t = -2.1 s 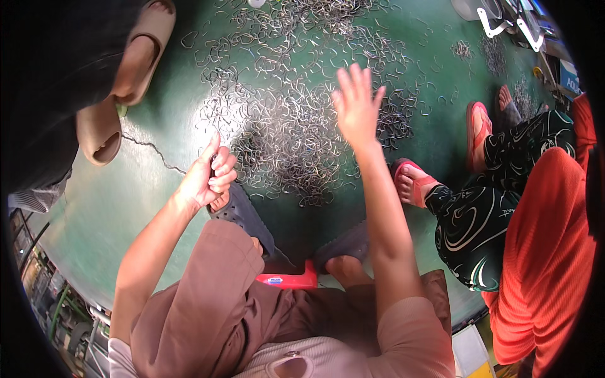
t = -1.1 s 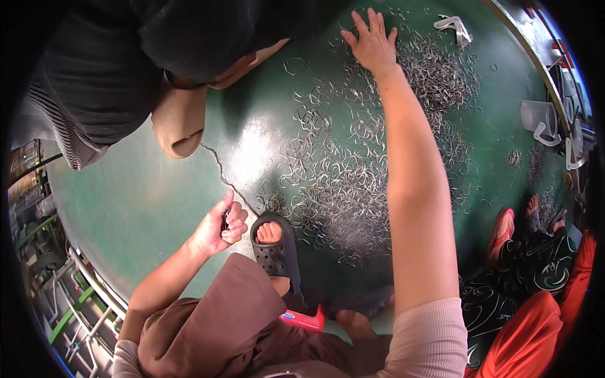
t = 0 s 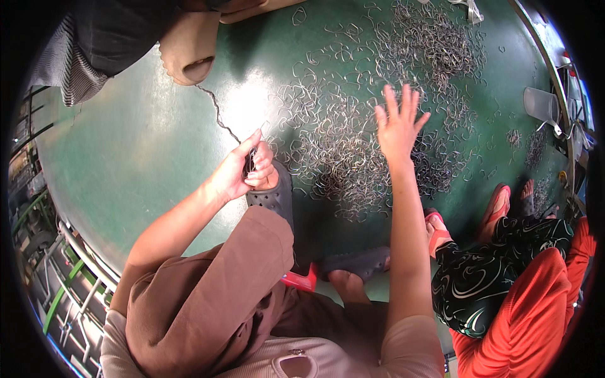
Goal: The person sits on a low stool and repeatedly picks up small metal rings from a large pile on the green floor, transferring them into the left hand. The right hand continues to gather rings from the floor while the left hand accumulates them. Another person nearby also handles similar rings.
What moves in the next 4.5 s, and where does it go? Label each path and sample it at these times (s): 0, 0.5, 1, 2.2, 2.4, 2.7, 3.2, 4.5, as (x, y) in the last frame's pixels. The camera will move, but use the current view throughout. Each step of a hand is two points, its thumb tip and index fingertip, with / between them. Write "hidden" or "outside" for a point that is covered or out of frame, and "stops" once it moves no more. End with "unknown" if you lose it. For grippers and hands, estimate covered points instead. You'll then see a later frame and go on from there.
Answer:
bunch of small metal rings: (250, 162) (247, 151) (255, 155) (257, 158) (255, 157) (261, 155) (263, 147) (258, 152)
left hand: (256, 130)/(251, 160) (247, 122)/(256, 142) (258, 123)/(262, 150) (265, 129)/(262, 155) (262, 130)/(260, 155) (264, 125)/(270, 145) (265, 118)/(271, 137) (257, 127)/(271, 141)
right hand: (378, 108)/(387, 87) (350, 76)/(356, 69) (362, 93)/(358, 97) (350, 95)/(358, 94) (369, 100)/(370, 95) (372, 116)/(369, 111) (349, 92)/(351, 88) (337, 97)/(341, 93)

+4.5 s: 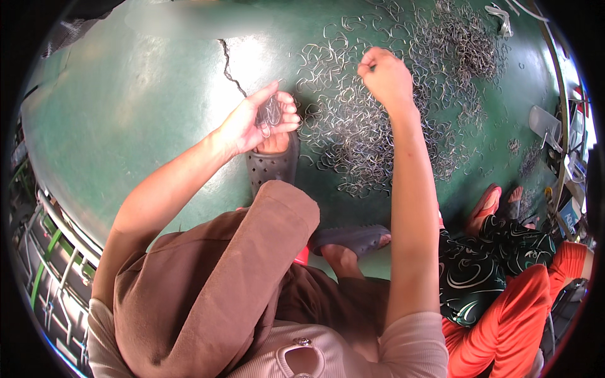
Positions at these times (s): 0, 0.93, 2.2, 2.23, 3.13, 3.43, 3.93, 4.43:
bunch of small metal rings: (269, 112) (258, 110) (312, 103) (312, 104) (319, 121) (279, 105) (255, 98) (252, 108)
left hand: (272, 83)/(287, 100) (256, 82)/(272, 95) (297, 72)/(333, 83) (296, 71)/(332, 82) (311, 79)/(344, 106) (284, 73)/(300, 91) (264, 67)/(260, 91) (261, 73)/(270, 94)
right hand: (362, 67)/(366, 64) (338, 53)/(340, 52) (312, 135)/(312, 134) (312, 136)/(312, 135) (353, 110)/(357, 102) (389, 120)/(406, 105) (400, 129)/(419, 118) (367, 141)/(378, 126)

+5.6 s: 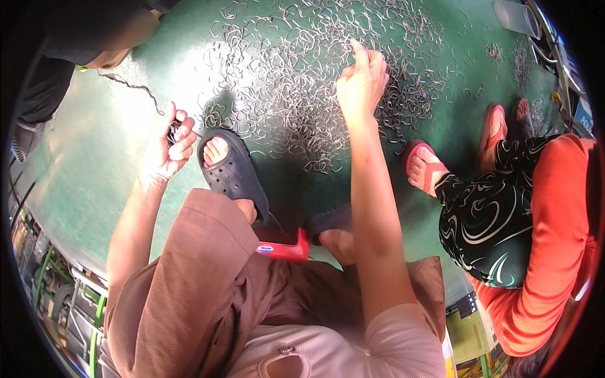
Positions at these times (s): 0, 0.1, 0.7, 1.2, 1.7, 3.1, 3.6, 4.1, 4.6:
bunch of small metal rings: (174, 132) (174, 132) (193, 120) (203, 120) (215, 119) (222, 113) (222, 112) (222, 114) (227, 119)
left hand: (168, 104)/(180, 117) (168, 104)/(180, 117) (188, 92)/(200, 105) (200, 91)/(212, 106) (213, 88)/(225, 102) (217, 83)/(233, 97) (216, 82)/(232, 96) (217, 83)/(234, 97) (224, 87)/(238, 104)
right hand: (350, 68)/(352, 46) (347, 59)/(348, 40) (350, 31)/(352, 33) (334, 37)/(342, 32) (353, 50)/(360, 51) (344, 57)/(348, 61) (370, 64)/(373, 65) (346, 68)/(348, 65) (315, 97)/(320, 82)

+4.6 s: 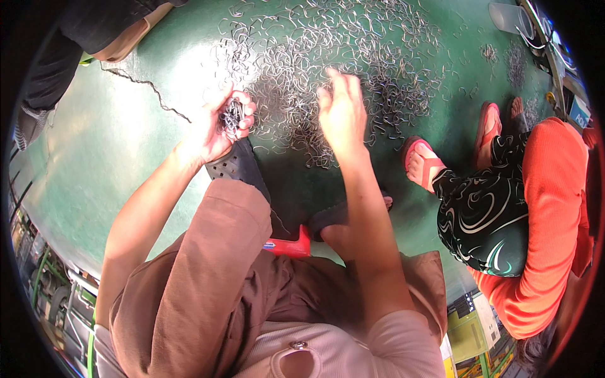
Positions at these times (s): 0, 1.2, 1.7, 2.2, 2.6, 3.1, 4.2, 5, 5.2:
bunch of small metal rings: (232, 114) (212, 113) (256, 116) (267, 116) (239, 114) (219, 119) (195, 125) (184, 122) (191, 116)
left hand: (229, 82)/(243, 100) (206, 81)/(218, 98) (256, 82)/(268, 102) (267, 83)/(283, 100) (241, 82)/(250, 97) (222, 86)/(227, 107) (193, 94)/(200, 111) (181, 94)/(189, 111) (188, 86)/(196, 103)
right hand: (317, 93)/(322, 80) (382, 83)/(387, 80) (359, 99)/(365, 98) (299, 117)/(306, 108) (382, 91)/(381, 71) (376, 106)/(377, 93) (326, 55)/(329, 35) (325, 4)/(336, 6) (337, 3)/(342, 4)

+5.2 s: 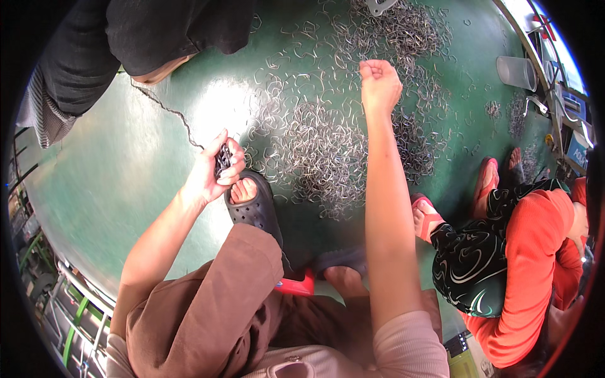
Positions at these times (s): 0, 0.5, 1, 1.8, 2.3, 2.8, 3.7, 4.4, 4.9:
bunch of small metal rings: (223, 160) (249, 142) (242, 149) (252, 142) (257, 145) (239, 149) (222, 152) (226, 150) (256, 149)
left hand: (223, 130)/(230, 149) (249, 111)/(261, 128) (243, 119)/(252, 136) (250, 113)/(264, 127) (256, 114)/(271, 130) (241, 119)/(250, 135) (219, 122)/(230, 137) (223, 123)/(234, 137) (256, 120)/(266, 137)
right hand: (364, 65)/(368, 66) (307, 98)/(308, 97) (344, 63)/(349, 63) (325, 95)/(328, 96) (315, 82)/(323, 71) (353, 99)/(364, 79) (357, 54)/(351, 50) (318, 62)/(321, 58) (323, 112)/(331, 95)

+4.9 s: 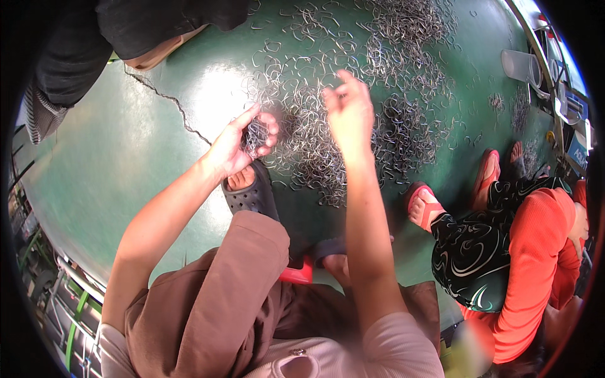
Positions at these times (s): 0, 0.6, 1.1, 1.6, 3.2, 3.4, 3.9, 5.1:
bunch of small metal rings: (254, 134) (249, 134) (245, 133) (237, 128) (231, 130) (227, 131) (228, 130) (264, 140)
left hand: (254, 104)/(264, 121) (249, 102)/(257, 120) (244, 100)/(254, 118) (236, 96)/(245, 112) (229, 97)/(239, 113) (225, 99)/(235, 114) (224, 98)/(236, 115) (266, 108)/(276, 125)
right hand: (324, 96)/(332, 79) (371, 49)/(379, 44) (355, 85)/(365, 70) (329, 79)/(338, 61) (331, 104)/(334, 99) (400, 75)/(414, 66) (430, 73)/(433, 62) (343, 109)/(343, 107)

